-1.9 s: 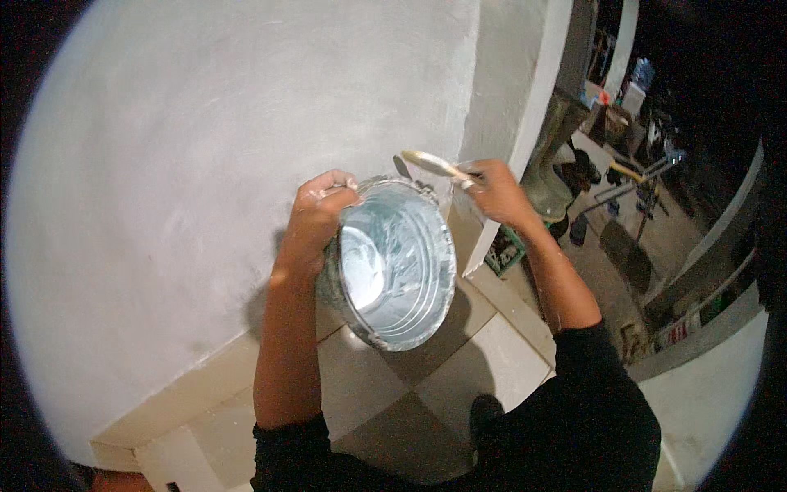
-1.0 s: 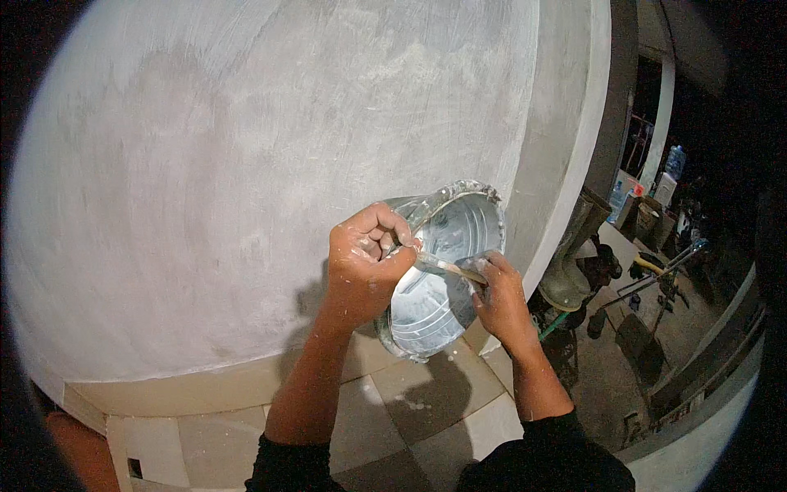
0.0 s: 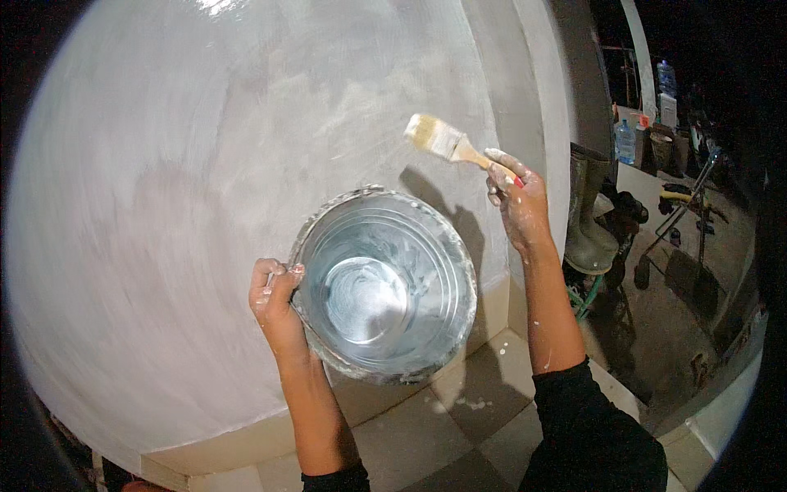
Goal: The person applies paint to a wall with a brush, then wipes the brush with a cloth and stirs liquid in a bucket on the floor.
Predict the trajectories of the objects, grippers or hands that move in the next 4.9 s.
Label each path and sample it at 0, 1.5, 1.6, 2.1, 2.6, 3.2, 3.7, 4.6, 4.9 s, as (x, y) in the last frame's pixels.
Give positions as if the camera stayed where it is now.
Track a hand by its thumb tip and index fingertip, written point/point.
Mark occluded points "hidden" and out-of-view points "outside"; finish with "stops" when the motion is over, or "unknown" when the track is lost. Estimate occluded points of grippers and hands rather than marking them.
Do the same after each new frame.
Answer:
wooden paintbrush with red tip: (460, 148) (494, 94) (501, 140) (498, 53) (515, 207) (473, 98) (488, 143) (453, 196) (407, 236)
left hand: (295, 268)/(282, 277) (305, 257)/(294, 260) (305, 259)/(294, 261) (298, 260)/(289, 262) (304, 256)/(296, 258) (301, 257)/(291, 259) (304, 252)/(294, 256) (297, 248)/(288, 251) (296, 256)/(282, 260)
right hand: (488, 172)/(485, 161) (512, 116)/(511, 113) (523, 158)/(521, 152) (517, 61)/(513, 56) (540, 198)/(533, 194) (493, 123)/(494, 120) (510, 139)/(508, 136) (469, 207)/(470, 199) (437, 241)/(430, 231)

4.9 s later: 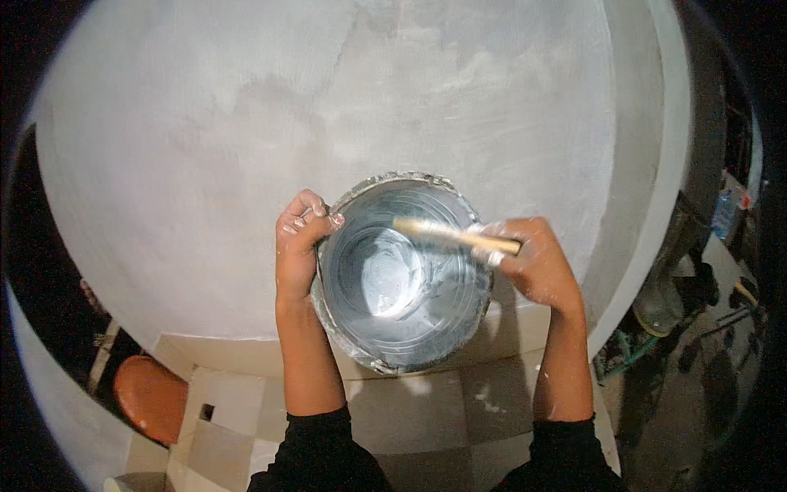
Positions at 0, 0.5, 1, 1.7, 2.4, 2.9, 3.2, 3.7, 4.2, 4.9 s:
paint-stained grey bucket: (403, 273) (402, 260) (411, 263) (506, 266) (517, 254) (502, 254) (503, 254) (501, 254) stops
wooden paintbrush with red tip: (455, 235) (398, 275) (388, 290) (604, 179) (613, 182) (590, 169) (611, 204) (599, 188) (627, 48) (618, 95)
left hand: (334, 216)/(318, 216) (353, 220)/(334, 217) (367, 220)/(348, 218) (446, 214)/(430, 216) (475, 232)/(465, 213) (455, 214)/(440, 205) (458, 211)/(443, 202) (449, 208)/(436, 200) (450, 205)/(436, 198) (444, 204)/(433, 196)
right hand: (482, 254)/(480, 239) (428, 281)/(421, 278) (404, 296)/(398, 281) (608, 213)/(604, 203) (621, 213)/(624, 199) (596, 200)/(597, 193) (640, 213)/(635, 206) (610, 221)/(611, 215) (646, 74)/(640, 66) (635, 103)/(633, 97)

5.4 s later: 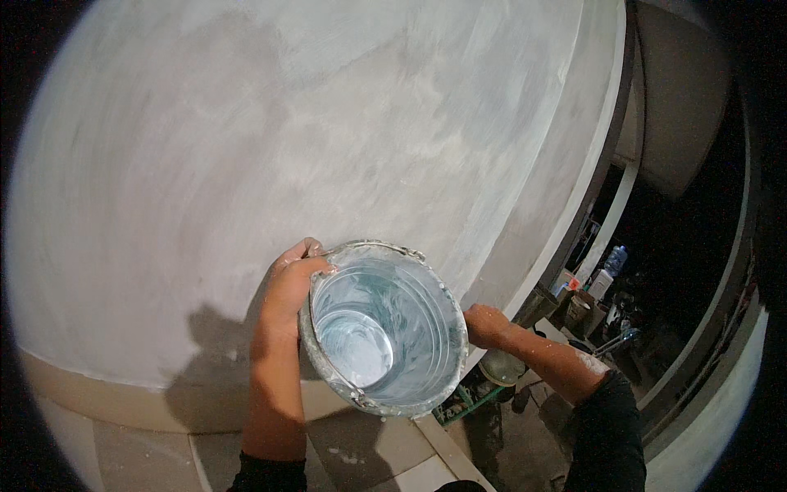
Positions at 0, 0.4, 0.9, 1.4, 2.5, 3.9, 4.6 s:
paint-stained grey bucket: (384, 328) (382, 331) (382, 330) (381, 328) (378, 327) (388, 346) (397, 314)
wooden paintbrush with red tip: (520, 167) (535, 146) (459, 270) (508, 187) (455, 292) (448, 336) (338, 325)
left hand: (332, 268)/(319, 259) (332, 266)/(319, 261) (327, 267)/(312, 261) (333, 268)/(318, 262) (340, 267)/(322, 262) (339, 330)/(313, 335) (342, 315)/(316, 299)
right hand: (473, 317)/(470, 314) (548, 159)/(545, 155) (486, 270)/(480, 267) (514, 210)/(514, 208) (469, 292)/(460, 285) (466, 357)/(464, 338) (361, 360)/(359, 346)

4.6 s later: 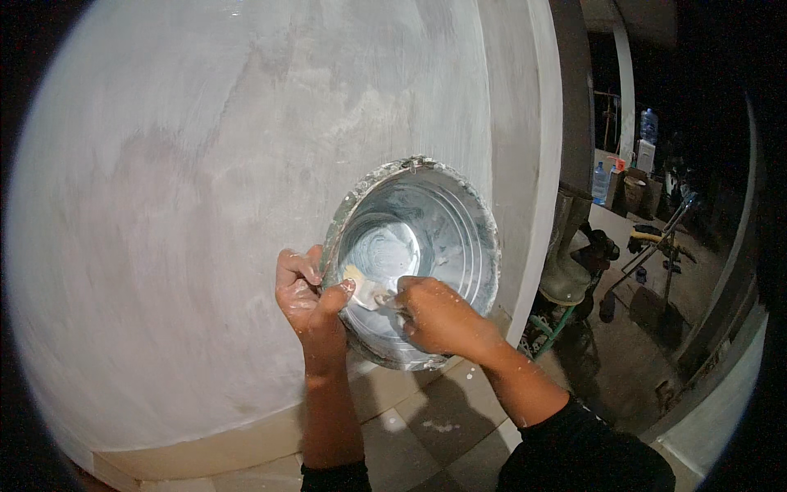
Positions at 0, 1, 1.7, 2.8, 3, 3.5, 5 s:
paint-stained grey bucket: (409, 261) (418, 270) (411, 245) (397, 232) (404, 226) (442, 202) (448, 195)
wooden paintbrush with red tip: (374, 294) (471, 233) (481, 155) (469, 151) (467, 161) (443, 188) (462, 178)
left hand: (349, 284)/(314, 279) (387, 296)/(362, 296) (350, 216)/(335, 211) (353, 186)/(342, 181) (377, 189)/(367, 182) (414, 190)/(407, 181) (415, 194)/(397, 194)
right hand: (411, 322)/(404, 308) (496, 252)/(489, 235) (497, 175)/(490, 170) (485, 170)/(483, 160) (493, 175)/(487, 162) (443, 192)/(449, 185) (476, 162)/(472, 162)

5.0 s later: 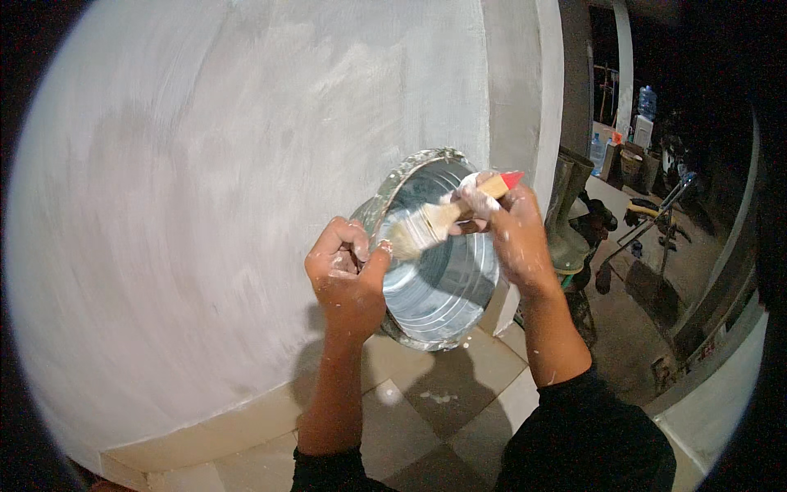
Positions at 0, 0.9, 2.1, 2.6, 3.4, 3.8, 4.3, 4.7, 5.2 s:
paint-stained grey bucket: (428, 252) (435, 262) (417, 311) (402, 324) (400, 325) (396, 327) (407, 328) (323, 362) (176, 387)
wooden paintbrush with red tip: (448, 215) (419, 232) (478, 177) (446, 212) (449, 260) (478, 174) (470, 260) (374, 241) (213, 336)
left hand: (384, 249)/(358, 257) (405, 251)/(388, 250) (376, 249)/(367, 246) (372, 266)/(365, 262) (378, 265)/(374, 259) (383, 267)/(380, 263) (394, 261)/(394, 257) (284, 318)/(271, 310) (132, 411)/(118, 428)
right hand: (468, 195)/(462, 190) (421, 211)/(415, 219) (510, 156)/(502, 155) (457, 221)/(457, 219) (451, 263)/(452, 261) (492, 179)/(484, 178) (466, 259)/(464, 265) (394, 253)/(391, 248) (234, 344)/(222, 328)

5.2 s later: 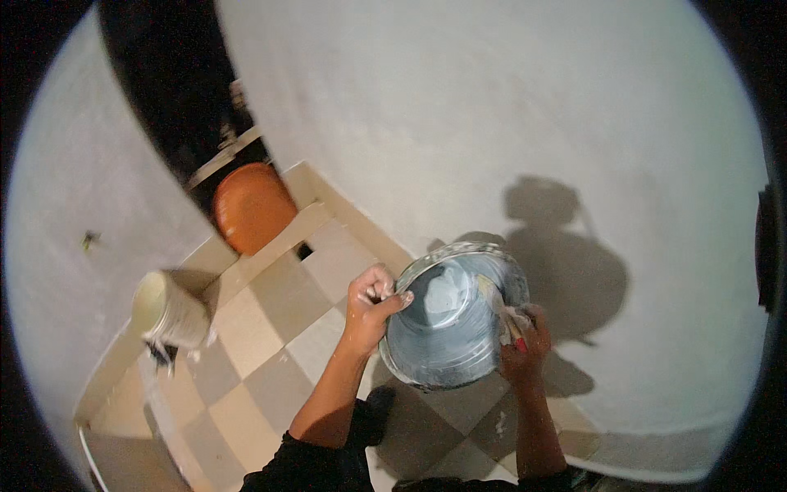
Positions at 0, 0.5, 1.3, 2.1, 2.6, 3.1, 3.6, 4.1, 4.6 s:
paint-stained grey bucket: (453, 315) (241, 362) (168, 388) (170, 397) (167, 394) (165, 391) (153, 389) stops
wooden paintbrush with red tip: (504, 314) (257, 320) (162, 356) (160, 374) stops
small white cloth-like bag: hidden (156, 349) (156, 349) (156, 349) (160, 347) (164, 346) (159, 346) (121, 365) (143, 400)
left hand: (410, 295)/(387, 296) (173, 371)/(160, 375) (140, 410)/(143, 411) (161, 418)/(161, 419) (155, 408)/(151, 410) (158, 408)/(152, 410) (146, 402)/(137, 399) (135, 378)/(122, 375) (147, 397)/(152, 394)
right hand: (504, 329)/(513, 313) (274, 324)/(279, 307) (166, 353)/(168, 345) (165, 373)/(161, 367) (156, 337)/(156, 334) (168, 339)/(166, 337) (156, 336)/(155, 334) (116, 355)/(116, 355) (130, 389)/(130, 390)

